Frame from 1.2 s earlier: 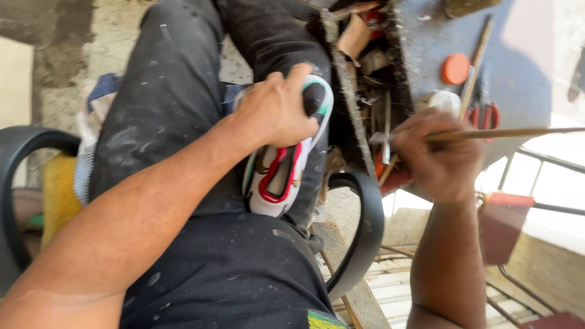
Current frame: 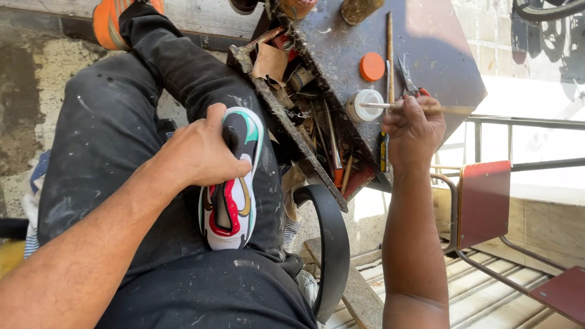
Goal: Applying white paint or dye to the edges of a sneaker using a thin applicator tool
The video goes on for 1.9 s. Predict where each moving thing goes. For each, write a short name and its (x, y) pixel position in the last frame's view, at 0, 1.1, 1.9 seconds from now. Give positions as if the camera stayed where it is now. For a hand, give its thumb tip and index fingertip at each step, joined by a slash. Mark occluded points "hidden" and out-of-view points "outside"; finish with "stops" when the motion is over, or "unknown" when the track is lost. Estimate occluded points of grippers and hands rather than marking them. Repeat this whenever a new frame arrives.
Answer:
thin wooden-handled brush: (422, 108) (299, 131) (302, 107)
left hand: (246, 166)/(220, 120) (228, 160)/(223, 118) (241, 160)/(221, 119)
right hand: (411, 100)/(415, 103) (253, 163)/(257, 159) (256, 143)/(270, 137)

